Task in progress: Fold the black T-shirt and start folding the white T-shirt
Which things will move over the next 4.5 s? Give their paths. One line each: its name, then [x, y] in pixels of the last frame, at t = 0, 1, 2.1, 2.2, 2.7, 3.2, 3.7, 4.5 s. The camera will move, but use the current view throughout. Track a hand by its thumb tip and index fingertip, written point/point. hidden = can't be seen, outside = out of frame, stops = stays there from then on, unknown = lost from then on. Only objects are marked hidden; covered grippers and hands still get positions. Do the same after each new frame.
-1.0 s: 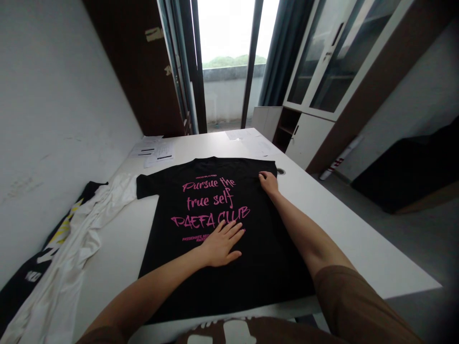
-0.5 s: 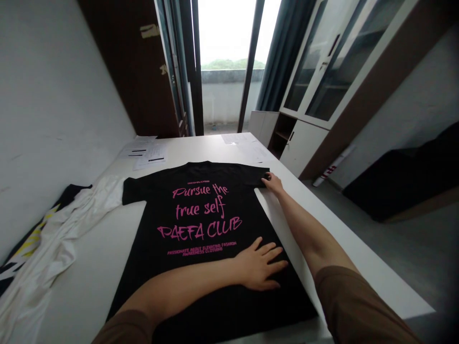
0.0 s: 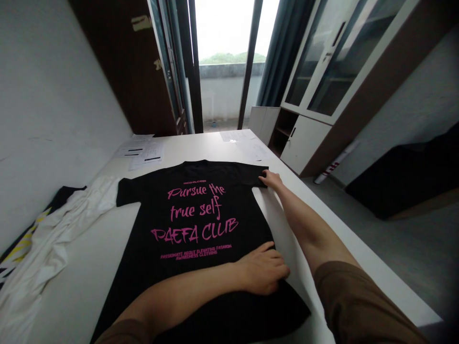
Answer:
black T-shirt with pink lettering: [197, 230] [188, 234] [179, 232] [185, 231] stops
left hand: [278, 282]/[286, 278] [223, 303]/[232, 306] [209, 302]/[211, 297] [204, 280]/[206, 282] [196, 185]/[199, 185] [208, 166]/[205, 163] [203, 165]/[201, 164] [186, 170]/[182, 168]

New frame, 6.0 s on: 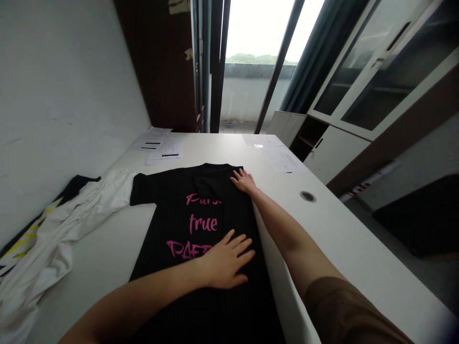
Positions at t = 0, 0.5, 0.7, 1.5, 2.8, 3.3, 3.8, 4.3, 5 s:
black T-shirt with pink lettering: [203, 243] [202, 250] [199, 252] [197, 260] [200, 263] [199, 271] [200, 248] [203, 242] [205, 232]
left hand: [250, 281]/[257, 253] outside/[292, 334] outside outside outside outside [177, 221]/[173, 208] [182, 211]/[177, 198] [163, 192]/[160, 188]
right hand: [231, 178]/[234, 171] [240, 188]/[240, 179] [246, 204]/[245, 191] [245, 219]/[247, 204] unknown

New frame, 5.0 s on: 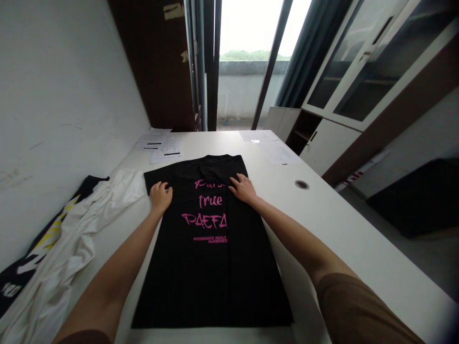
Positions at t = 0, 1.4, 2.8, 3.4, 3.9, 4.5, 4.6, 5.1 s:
black T-shirt with pink lettering: [211, 222] [228, 226] [229, 226] [229, 225] stops
left hand: [170, 188]/[167, 184] [237, 182]/[239, 176] [220, 298]/[231, 294] [225, 293]/[235, 293] [258, 324]/[267, 294] unknown
right hand: [231, 186]/[233, 177] [246, 185]/[243, 180] [238, 171]/[238, 168] [232, 159]/[228, 155] [240, 151]/[238, 144] [245, 169]/[242, 163] [244, 168]/[242, 162] [223, 170]/[222, 165]

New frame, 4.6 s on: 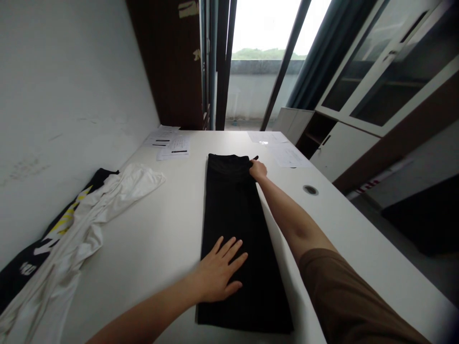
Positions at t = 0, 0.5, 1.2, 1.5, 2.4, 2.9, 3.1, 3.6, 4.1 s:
black T-shirt with pink lettering: [235, 225] [235, 225] [236, 223] [236, 223] [236, 223] [237, 243] [239, 283] [235, 242] [230, 217]
right hand: [250, 168]/[249, 162] [229, 169]/[228, 165] [248, 208]/[241, 198] [277, 240]/[267, 226] [270, 323]/[250, 296] outside/[257, 343] outside [260, 213]/[255, 214] [243, 183]/[242, 183]

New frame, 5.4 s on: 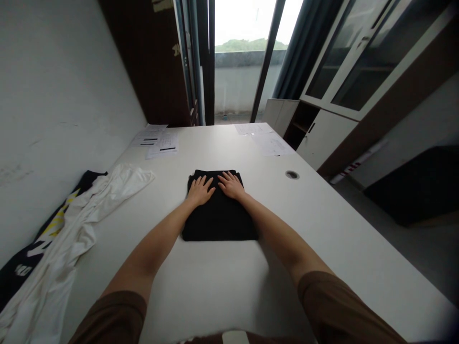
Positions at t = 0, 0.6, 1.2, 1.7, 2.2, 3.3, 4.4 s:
left hand: [215, 189]/[213, 179] [180, 220]/[186, 213] [185, 243]/[191, 232] [181, 255]/[189, 243] [196, 243]/[200, 240] [258, 245]/[252, 242] [261, 255]/[272, 238]
right hand: [219, 184]/[218, 176] [217, 186]/[219, 177] [188, 202]/[191, 188] [188, 205]/[191, 188] [226, 193]/[222, 184] [229, 193]/[225, 185] [232, 185]/[227, 180]

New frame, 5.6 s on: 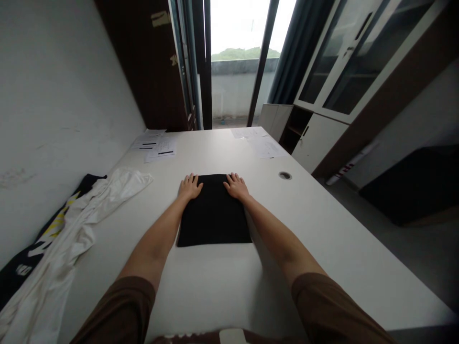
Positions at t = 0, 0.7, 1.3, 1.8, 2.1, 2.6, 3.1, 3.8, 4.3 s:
black T-shirt with pink lettering: [214, 208] [214, 208] [214, 208] [214, 208] [214, 208] [212, 208] [217, 204] [284, 179] [283, 179]
left hand: [201, 183]/[196, 175] [211, 197]/[207, 186] [212, 214]/[210, 201] [197, 223]/[195, 206] [186, 228]/[186, 212] [182, 245]/[184, 224] [172, 220]/[174, 207] [177, 214]/[179, 202] [177, 214]/[179, 202]
right hand: [224, 182]/[227, 174] [218, 196]/[217, 186] [216, 209]/[215, 196] [218, 228]/[217, 209] [231, 221]/[229, 208] [232, 207]/[234, 197] [239, 195]/[232, 186] [305, 174]/[302, 168] [309, 182]/[316, 181]

